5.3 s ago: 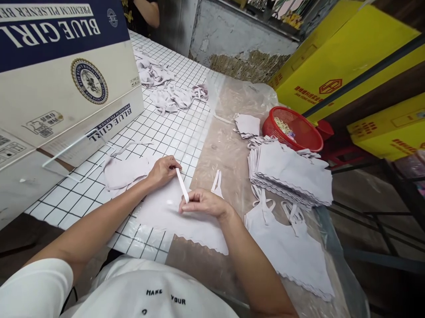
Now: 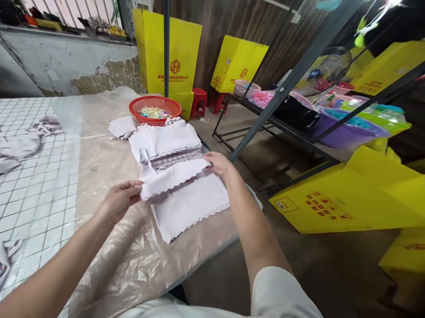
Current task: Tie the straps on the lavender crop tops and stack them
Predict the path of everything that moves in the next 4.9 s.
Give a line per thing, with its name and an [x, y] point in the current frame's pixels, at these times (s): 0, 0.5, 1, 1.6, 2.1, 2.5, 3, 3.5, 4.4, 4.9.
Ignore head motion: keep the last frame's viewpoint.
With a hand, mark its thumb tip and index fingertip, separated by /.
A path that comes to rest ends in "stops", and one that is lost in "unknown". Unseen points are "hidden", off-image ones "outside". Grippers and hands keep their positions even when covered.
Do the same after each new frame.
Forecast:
lavender crop top: [175, 175] [177, 146] [191, 195] [193, 201] [191, 201] [190, 200] [175, 204] stops
lavender crop top: [5, 258] [5, 258] [5, 258] [5, 258] [5, 258] [5, 258] outside [59, 272] [59, 244] [15, 269]
left hand: [144, 188]/[142, 184] [150, 143]/[147, 138] [166, 211]/[159, 208] [172, 223]/[163, 222] [162, 224]/[162, 224] [166, 221]/[164, 205] outside/[13, 272] [7, 283]/[5, 280] outside outside
right hand: [202, 158]/[205, 156] [209, 136]/[213, 135] [221, 184]/[224, 184] [224, 191]/[226, 190] [226, 190]/[226, 191] [217, 196]/[215, 183] [128, 230]/[126, 226] [53, 260]/[58, 252] [73, 217]/[88, 217] [28, 247]/[55, 240]

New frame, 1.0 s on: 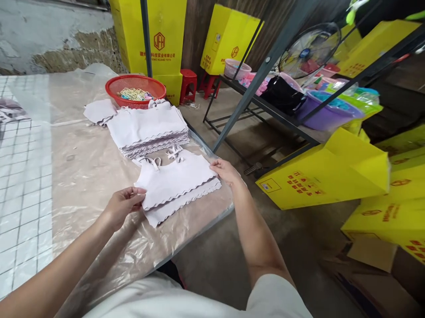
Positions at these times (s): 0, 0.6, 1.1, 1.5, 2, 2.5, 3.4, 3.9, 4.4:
lavender crop top: [177, 178] [179, 185] [178, 185] [177, 184] [160, 188] stops
lavender crop top: outside outside outside outside outside [25, 272] [1, 249] outside [18, 246]
left hand: [151, 196]/[145, 194] [157, 206]/[150, 207] [149, 209]/[150, 210] [153, 207]/[152, 191] outside outside outside outside outside
right hand: [209, 167]/[212, 167] [212, 174]/[213, 173] [214, 173]/[214, 174] [205, 179]/[203, 167] [113, 217]/[110, 214] [34, 253]/[39, 244] [47, 208]/[67, 207] outside/[27, 232] [70, 205]/[86, 204]

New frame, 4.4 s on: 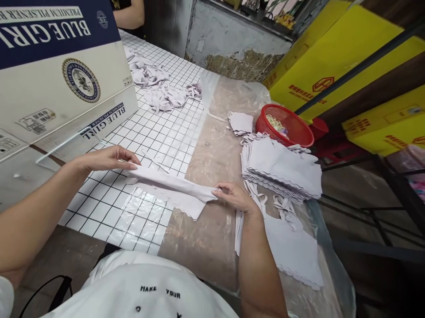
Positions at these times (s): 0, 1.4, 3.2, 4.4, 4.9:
lavender crop top: [174, 188] [174, 188] [219, 127] [166, 184] [170, 190]
left hand: [136, 168]/[136, 169] [144, 182]/[140, 182] [155, 107]/[156, 111] [118, 195]/[118, 193] [128, 192]/[128, 193]
right hand: [213, 191]/[213, 195] [215, 192]/[212, 191] [270, 131]/[272, 127] [209, 203]/[206, 198] [209, 206]/[212, 198]

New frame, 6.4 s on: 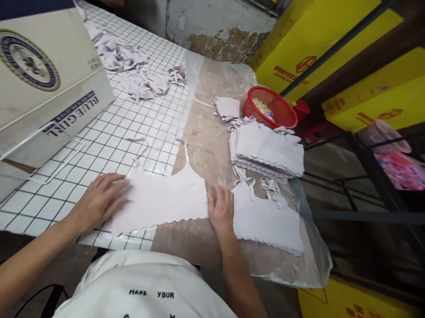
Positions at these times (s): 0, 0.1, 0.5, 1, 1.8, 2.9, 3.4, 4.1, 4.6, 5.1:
lavender crop top: [161, 199] [162, 198] [165, 195] [167, 199] [167, 201] [168, 199] [169, 202] stops
left hand: [123, 195]/[129, 185] [126, 202]/[134, 188] [182, 202]/[188, 188] [198, 191]/[201, 175] [192, 188]/[202, 173] [182, 187]/[182, 185] [184, 186]/[185, 187] stops
right hand: [209, 195]/[209, 187] [207, 198]/[207, 187] [205, 186]/[205, 178] [185, 157]/[185, 157] [191, 179]/[199, 183] [190, 176]/[190, 179] [189, 179]/[191, 185] [189, 179]/[193, 186] [189, 181]/[192, 188] [186, 182]/[188, 188]

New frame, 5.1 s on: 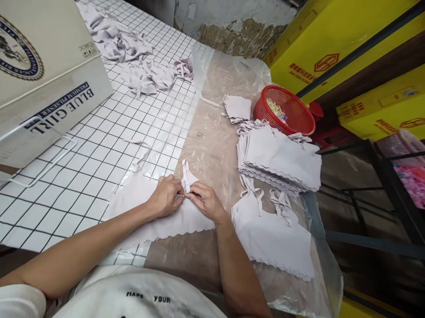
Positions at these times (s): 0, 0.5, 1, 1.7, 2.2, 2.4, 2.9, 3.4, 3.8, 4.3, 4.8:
lavender crop top: [165, 215] [166, 215] [160, 213] [158, 212] [159, 208] [154, 212] [155, 213] [151, 208] [156, 212] [157, 213] [162, 214]
left hand: [181, 196]/[181, 199] [186, 193]/[184, 197] [186, 191]/[187, 177] [135, 173]/[135, 176] [135, 172]/[136, 176] [134, 172]/[136, 176] [135, 171]/[136, 177] [134, 171]/[135, 177] [137, 191]/[140, 187] [143, 189]/[144, 195] [145, 197]/[145, 192]
right hand: [185, 193]/[188, 200] [188, 181]/[190, 180] [194, 182]/[195, 169] [128, 167]/[132, 170] [133, 266]/[129, 240] [128, 183]/[138, 185] [129, 187]/[140, 187] [139, 243]/[144, 246] [146, 181]/[150, 182] [145, 186]/[151, 187] [148, 189]/[151, 193]

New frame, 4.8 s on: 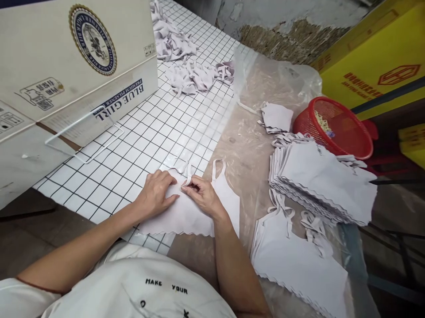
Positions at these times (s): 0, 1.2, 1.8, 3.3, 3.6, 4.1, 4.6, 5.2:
lavender crop top: [191, 212] [189, 212] [187, 208] [222, 227] [380, 215] [343, 258] [321, 276] [305, 273]
left hand: [175, 192]/[175, 188] [174, 193]/[174, 195] [159, 198]/[152, 193] unknown
right hand: [181, 186]/[182, 190] [176, 191]/[183, 199] [219, 190]/[218, 191] [311, 225]/[315, 224] outside [409, 255]/[419, 262] [380, 306]/[374, 304] [354, 312]/[347, 308]

